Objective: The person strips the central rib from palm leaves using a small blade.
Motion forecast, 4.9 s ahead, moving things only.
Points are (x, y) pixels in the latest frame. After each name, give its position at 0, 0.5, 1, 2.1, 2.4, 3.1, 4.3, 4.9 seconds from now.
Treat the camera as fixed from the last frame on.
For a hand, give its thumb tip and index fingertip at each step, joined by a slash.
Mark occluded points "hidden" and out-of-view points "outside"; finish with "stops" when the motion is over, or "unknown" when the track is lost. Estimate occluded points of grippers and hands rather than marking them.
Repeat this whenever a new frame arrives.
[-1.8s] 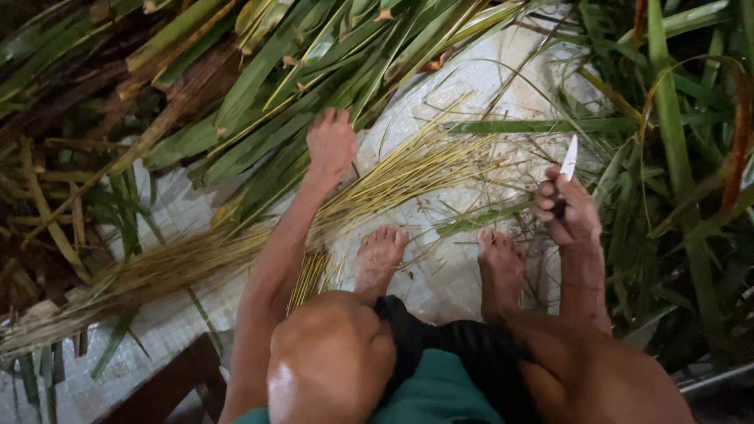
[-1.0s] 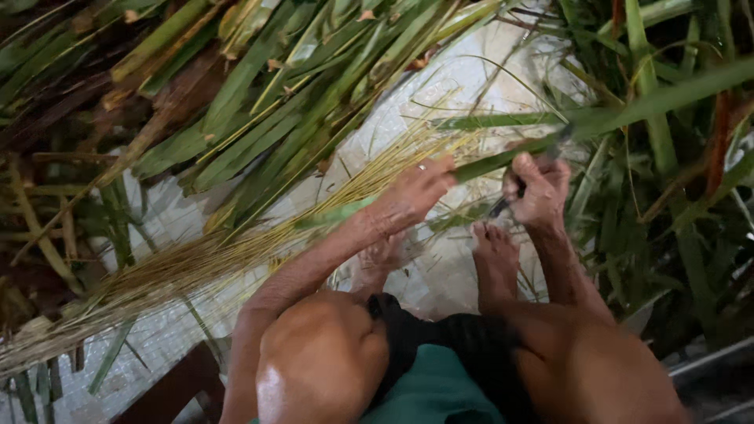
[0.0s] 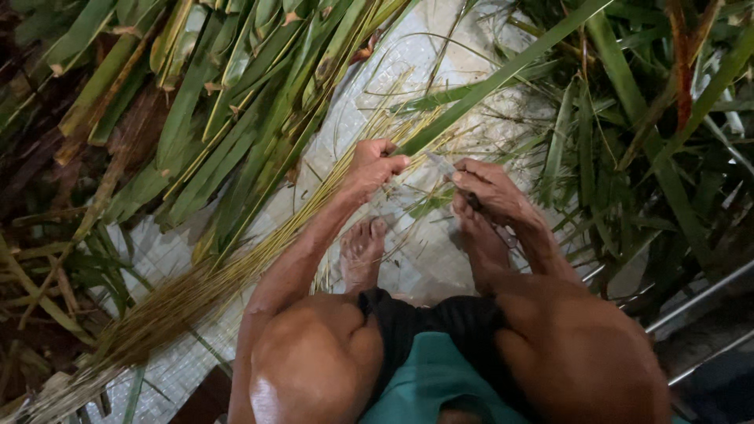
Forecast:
small knife with dark handle: (454, 179) (455, 184) (457, 199) (649, 97) (577, 116) (445, 150) (609, 149) (436, 167)
palm leaf with its central rib: (507, 73) (497, 80) (490, 81) (464, 115) (491, 91) (496, 53) (432, 69) (496, 58)
left hand: (413, 164)/(407, 162) (414, 166)/(407, 158) (416, 165)/(416, 163) (235, 223)/(229, 217) (262, 199)/(251, 194) (409, 148)/(404, 149) (379, 130)/(379, 133) (418, 155)/(424, 149)
right hand: (455, 180)/(450, 183) (451, 182)/(444, 180) (445, 178)/(439, 160) (717, 20)/(682, 43) (677, 37)/(663, 49) (417, 132)/(419, 154) (735, 126)/(697, 94) (429, 161)/(417, 134)

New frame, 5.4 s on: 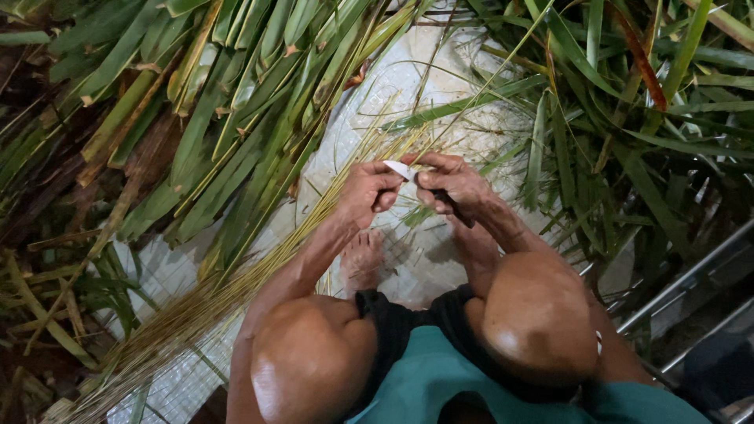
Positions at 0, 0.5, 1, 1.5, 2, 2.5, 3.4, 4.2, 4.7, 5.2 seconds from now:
small knife with dark handle: (426, 186) (420, 156) (404, 175) (417, 162) (428, 156) (420, 169) (599, 85) (542, 76) (482, 168) (483, 107)
palm leaf with its central rib: (483, 87) (421, 106) (418, 138) (401, 154) (420, 158) (419, 155) (436, 176) (439, 95) (451, 83) (467, 108)
left hand: (405, 183)/(406, 177) (344, 230)/(346, 228) (352, 220)/(353, 219) (341, 235)/(346, 229) (353, 222)/(353, 222) (353, 226)/(354, 221) (311, 241)/(304, 250) (336, 150)/(336, 146) (360, 137)/(361, 136) (380, 177)/(383, 177)
right hand: (424, 187)/(412, 167) (417, 154)/(414, 135) (401, 178)/(391, 158) (411, 158)/(407, 144) (419, 151)/(416, 136) (412, 159)/(409, 144) (629, 53)/(630, 59) (573, 67)/(536, 65) (469, 176)/(491, 191) (480, 93)/(478, 118)

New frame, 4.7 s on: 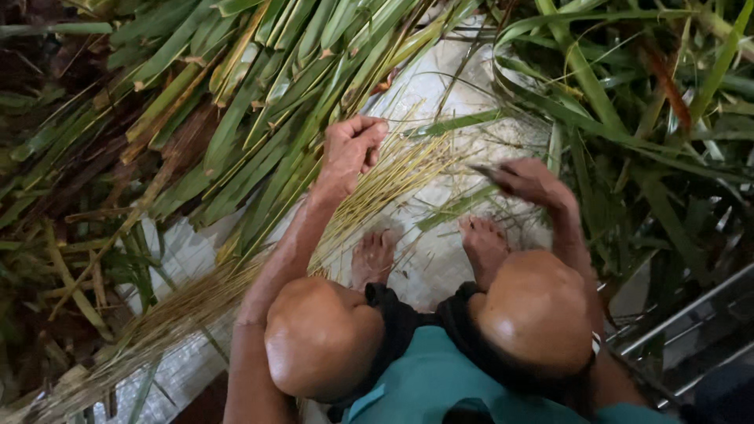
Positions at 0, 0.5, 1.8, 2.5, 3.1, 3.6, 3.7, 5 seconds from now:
small knife with dark handle: (501, 175) (507, 113) (442, 176) (508, 126) (468, 161) (517, 126) (526, 121) (436, 179)
palm leaf with its central rib: (477, 88) (491, 112) (502, 96) (496, 110) (498, 111) (502, 118) (507, 115) (510, 97)
left hand: (387, 134)/(387, 133) (402, 174)/(405, 174) (414, 155)/(414, 158) (361, 205)/(361, 204) (419, 166)/(422, 161) (340, 209)/(341, 208) (325, 210)/(327, 208) (410, 173)/(406, 172)
right hand: (487, 182)/(508, 198) (505, 99)/(502, 122) (436, 163)/(431, 148) (508, 114)/(511, 93) (464, 148)/(459, 132) (512, 113)/(519, 96) (521, 112)/(531, 93) (427, 174)/(420, 157)

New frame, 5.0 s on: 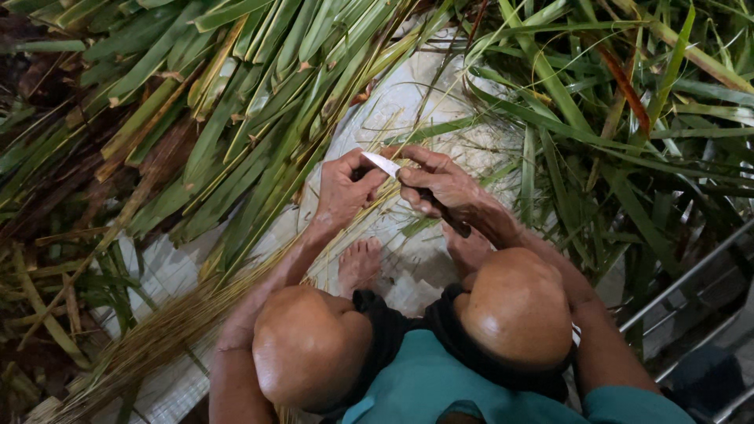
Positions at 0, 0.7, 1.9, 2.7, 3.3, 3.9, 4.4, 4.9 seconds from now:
small knife with dark handle: (412, 184) (453, 153) (475, 140) (411, 187) (462, 148) (566, 102) (420, 183) (450, 161)
palm leaf with its central rib: (477, 104) (458, 106) (451, 116) (467, 122) (449, 137) (416, 149) (430, 151) (435, 151)
left hand: (387, 179)/(383, 178) (357, 209)/(355, 203) (323, 192)/(324, 185) (382, 193)/(379, 189) (326, 227)/(326, 225) (245, 248)/(250, 255) (344, 222)/(344, 220) (308, 247)/(309, 246)
right hand: (403, 179)/(395, 163) (450, 145)/(447, 125) (502, 124)/(468, 129) (407, 188)/(396, 175) (462, 142)/(460, 124) (586, 81)/(576, 87) (413, 182)/(404, 168) (446, 157)/(442, 138)

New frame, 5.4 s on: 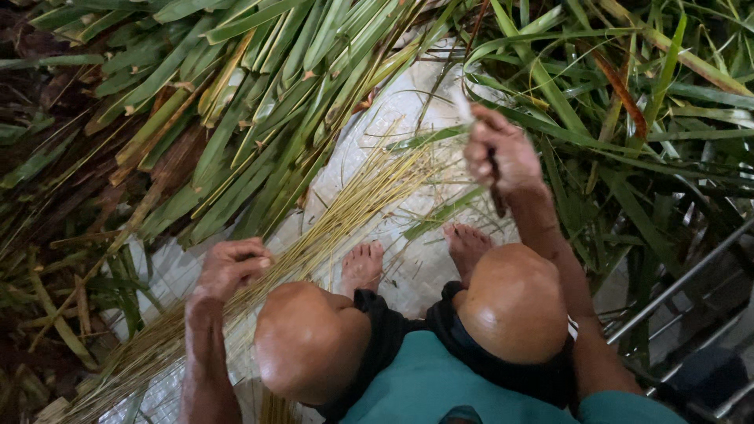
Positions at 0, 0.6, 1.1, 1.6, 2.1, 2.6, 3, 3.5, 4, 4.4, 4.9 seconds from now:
small knife with dark handle: (482, 144) (528, 128) (429, 162) (455, 124) (489, 106) (485, 115) (428, 163) (457, 147) (472, 124) (441, 163) (537, 104)
palm leaf with its central rib: (424, 153) (86, 156) (244, 114) (386, 129) (422, 115) (442, 112) (448, 109) (453, 114) (454, 102) (461, 99) (461, 124)
left hand: (269, 271)/(270, 269) (81, 149)/(124, 171) (300, 111)/(305, 117) (396, 197)/(408, 188) (383, 192)/(389, 188) (382, 169)/(388, 170) (406, 153)/(401, 171) (385, 183)/(392, 186) (369, 198)/(378, 186) (407, 157)/(414, 154) (355, 209)/(362, 211)
right hand: (477, 133)/(478, 115) (545, 108)/(531, 98) (422, 155)/(412, 133) (456, 111)/(452, 113) (492, 95)/(483, 89) (488, 103)/(477, 96) (424, 158)/(412, 139) (453, 139)/(449, 117) (473, 115)/(472, 99) (435, 156)/(430, 134) (544, 82)/(535, 78)

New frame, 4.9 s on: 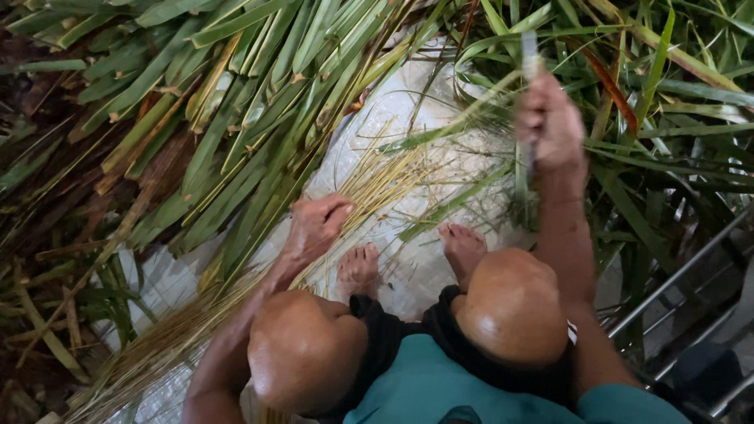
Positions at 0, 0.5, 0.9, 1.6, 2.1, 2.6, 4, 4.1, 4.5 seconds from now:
small knife with dark handle: (530, 104) (429, 176) (426, 175) (602, 104) (426, 180) (428, 188) (428, 188) (423, 192) (451, 163)
palm leaf with its central rib: (454, 125) (450, 136) (452, 137) (451, 168) (454, 128) (469, 109) (462, 132) (461, 133) (456, 121)
left hand: (349, 212)/(356, 213) (379, 186)/(389, 189) (385, 189)/(392, 196) (324, 241)/(330, 248) (389, 185)/(394, 186) (403, 181)/(408, 185) (386, 200)/(391, 202) (387, 199)/(393, 201) (373, 220)/(379, 223)
right hand: (537, 81)/(528, 77) (423, 178)/(413, 153) (422, 174)/(414, 160) (624, 77)/(627, 65) (419, 176)/(412, 161) (420, 184)/(416, 171) (420, 188)/(410, 174) (412, 191)/(407, 175) (446, 161)/(443, 144)

